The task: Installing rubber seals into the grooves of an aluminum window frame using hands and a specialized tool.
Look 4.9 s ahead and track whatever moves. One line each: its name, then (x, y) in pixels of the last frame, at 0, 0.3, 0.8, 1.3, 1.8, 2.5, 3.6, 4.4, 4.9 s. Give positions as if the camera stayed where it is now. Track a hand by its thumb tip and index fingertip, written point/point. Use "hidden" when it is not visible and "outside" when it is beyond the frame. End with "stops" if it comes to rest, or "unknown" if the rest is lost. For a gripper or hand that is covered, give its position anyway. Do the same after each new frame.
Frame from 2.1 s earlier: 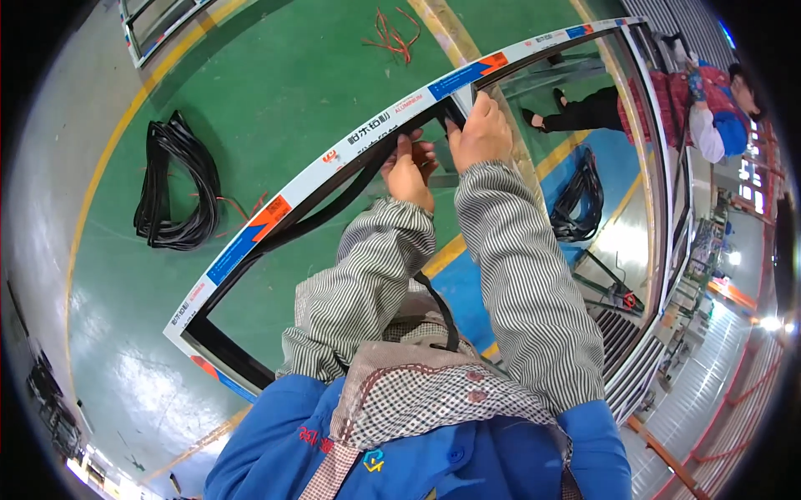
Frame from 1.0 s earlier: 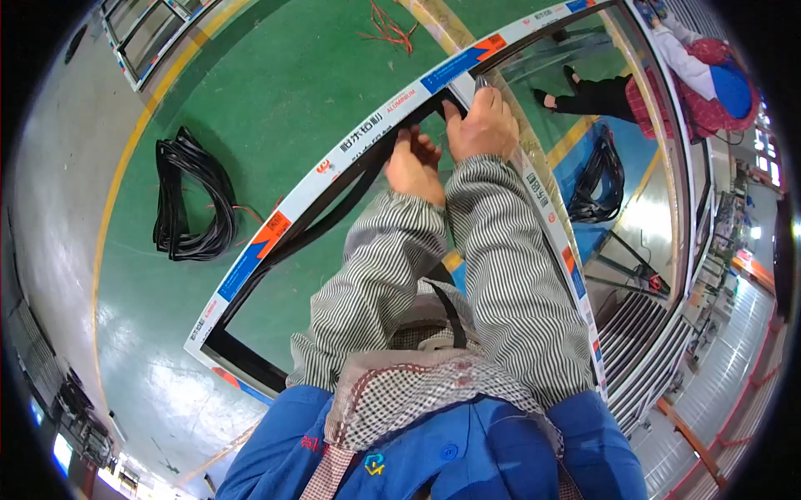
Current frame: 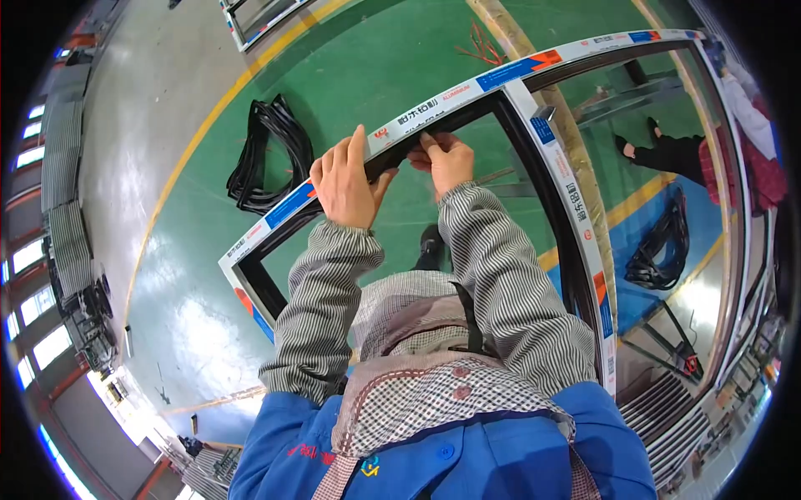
black rubber seal strip: (398, 154) (394, 153) (406, 144) (390, 148) (600, 452) (600, 452) (600, 452) (600, 452) (591, 443)
red-handled seal roller: hidden hidden hidden hidden hidden (575, 477) outside (538, 429) (597, 388)
left hand: (389, 173)/(364, 129) (378, 158)/(362, 133) (394, 147)/(389, 108) (392, 144)/(376, 110) (395, 122)/(384, 81) (630, 388)/(639, 382) (602, 413)/(617, 407) (599, 425)/(618, 428) (610, 422)/(622, 425)
right hand: (422, 135)/(420, 139) (422, 135)/(422, 136) (415, 149)/(416, 146) (390, 124)/(392, 115) (525, 243)/(555, 222) (551, 481)/(550, 483) outside (546, 428)/(546, 423) (596, 406)/(594, 397)

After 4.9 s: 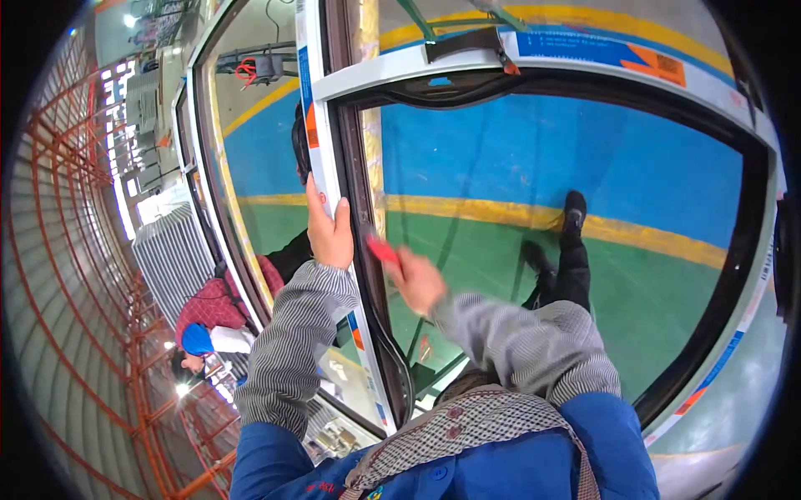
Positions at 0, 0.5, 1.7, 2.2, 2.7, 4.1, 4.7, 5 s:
black rubber seal strip: (367, 281) (364, 252) (386, 344) (386, 361) (394, 371) (392, 360) stops
red-handled seal roller: (390, 259) (382, 205) (402, 310) (410, 323) (417, 339) (407, 330) (411, 358) (402, 342)
left hand: (345, 197)/(313, 172) (346, 200)/(316, 173) (375, 313)/(339, 294) (370, 303)/(339, 283) (395, 376)/(366, 357) (397, 368)/(368, 359) (389, 357)/(357, 345) (375, 315)/(341, 299)
right hand: (385, 253)/(394, 250) (381, 200)/(390, 196) (391, 303)/(397, 290) (406, 332)/(410, 325) (405, 354)/(410, 342) (395, 349)/(399, 339) (412, 365)/(411, 359) (399, 362)/(405, 357)

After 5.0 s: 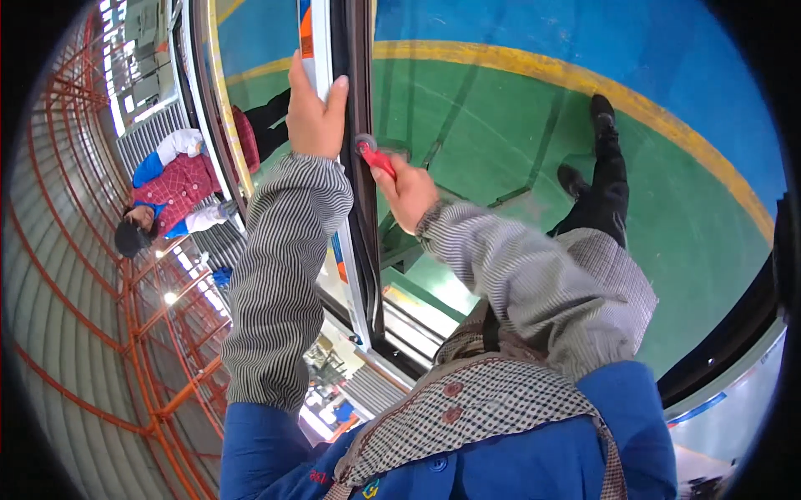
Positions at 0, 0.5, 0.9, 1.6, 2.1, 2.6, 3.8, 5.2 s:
black rubber seal strip: (352, 156) (353, 167) (353, 187) (340, 208) (349, 219) (354, 225) (358, 228) (352, 280)
red-handled seal roller: (384, 166) (382, 193) (375, 189) (357, 208) (353, 131) (370, 173) (365, 205) (381, 289)
left hand: (344, 81)/(297, 57) (333, 93)/(299, 73) (336, 134)/(311, 121) (306, 171)/(312, 149) (320, 203)/(321, 179) (334, 228)/(327, 208) (352, 230)/(329, 210) (311, 257)/(320, 229)
right hand: (375, 186)/(385, 185) (372, 190)/(381, 188) (370, 191)/(379, 188) (350, 205)/(361, 203) (345, 149)/(360, 147) (357, 185)/(371, 179) (358, 218)/(369, 209) (373, 300)/(379, 293)

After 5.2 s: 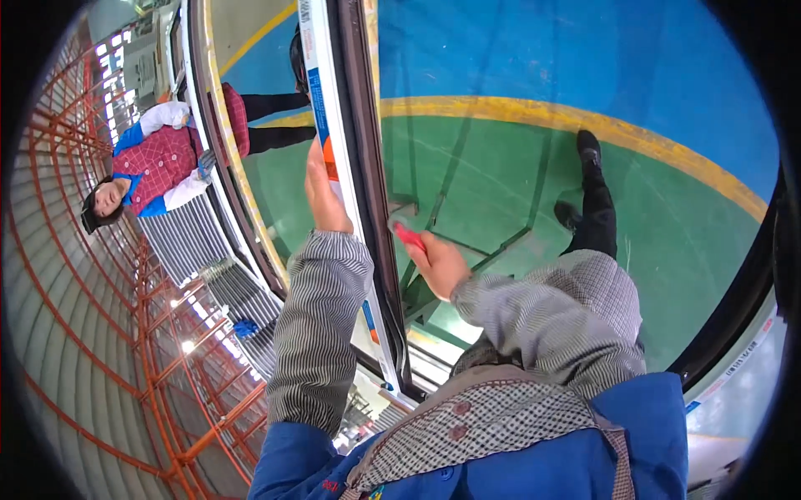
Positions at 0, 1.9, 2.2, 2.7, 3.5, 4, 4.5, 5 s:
black rubber seal strip: (369, 231) (390, 301) (385, 299) (381, 295) (369, 284) stops
red-handled seal roller: (413, 241) (416, 310) (406, 274) (409, 207) (387, 162) (277, 178) (269, 198) (400, 329)
left hand: (304, 159)/(320, 134) (388, 315)/(369, 310) (392, 313)/(371, 308) (393, 316)/(373, 312) (407, 296)/(388, 295) (406, 280)/(386, 288) (381, 267)/(359, 279) (380, 327)/(386, 319)
right hand: (402, 257)/(410, 251) (410, 301)/(414, 293) (396, 273)/(408, 274) (393, 206)/(403, 214) (342, 144)/(367, 154) (265, 194)/(283, 186) (253, 217)/(276, 207) (356, 300)/(323, 311)

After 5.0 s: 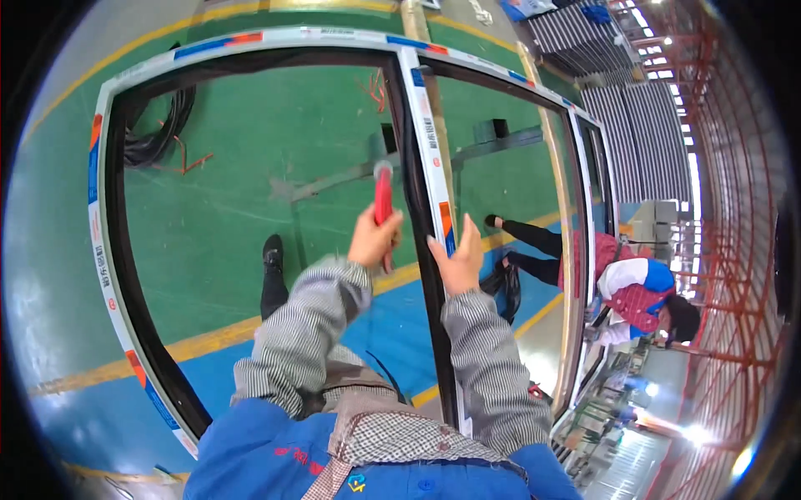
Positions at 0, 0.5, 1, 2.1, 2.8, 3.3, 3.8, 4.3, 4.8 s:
black rubber seal strip: (425, 256) (421, 205) (420, 204) (424, 200) (411, 178) (415, 155) (414, 153) (422, 162) (428, 170)
red-handled seal roller: (383, 210) (410, 167) (408, 165) (417, 168) (386, 151) (403, 127) (406, 126) (378, 169) (404, 152)
left hand: (404, 216)/(400, 213) (421, 179)/(406, 175) (419, 181)/(409, 180) (417, 187)/(411, 175) (398, 161)/(389, 156) (412, 145)/(402, 141) (410, 143)/(402, 141) (382, 175)/(383, 180) (408, 164)/(404, 172)
right hand: (431, 242)/(467, 215) (431, 207)/(447, 201) (430, 208)/(445, 203) (417, 196)/(442, 183) (410, 194)/(433, 177) (421, 160)/(440, 155) (413, 164)/(440, 146) (423, 149)/(445, 142) (446, 136)/(449, 134)

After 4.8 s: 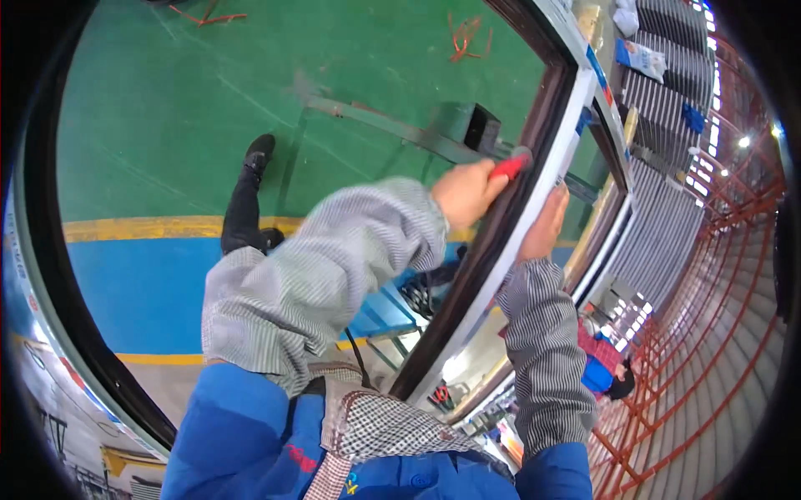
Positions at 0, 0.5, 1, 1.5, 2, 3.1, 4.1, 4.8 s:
black rubber seal strip: (507, 212) (507, 212) (507, 212) (507, 212) (507, 212) (467, 294) (445, 306) (422, 340)
red-handled seal roller: (501, 171) (495, 189) (510, 187) (509, 177) (429, 327) (478, 261) (426, 288) (394, 343)
left hand: (498, 192)/(484, 190) (498, 201)/(482, 199) (515, 184)/(499, 190) (520, 167)/(509, 165) (435, 326)/(423, 320) (476, 287)/(474, 271) (424, 305)/(413, 298) (396, 352)/(391, 343)
right hand: (555, 193)/(552, 181) (559, 203)/(547, 184) (571, 211)/(552, 191) (571, 216)/(553, 193) (582, 204)/(561, 179) (473, 302)/(499, 291) (457, 295)/(474, 296) (475, 322)/(465, 310)

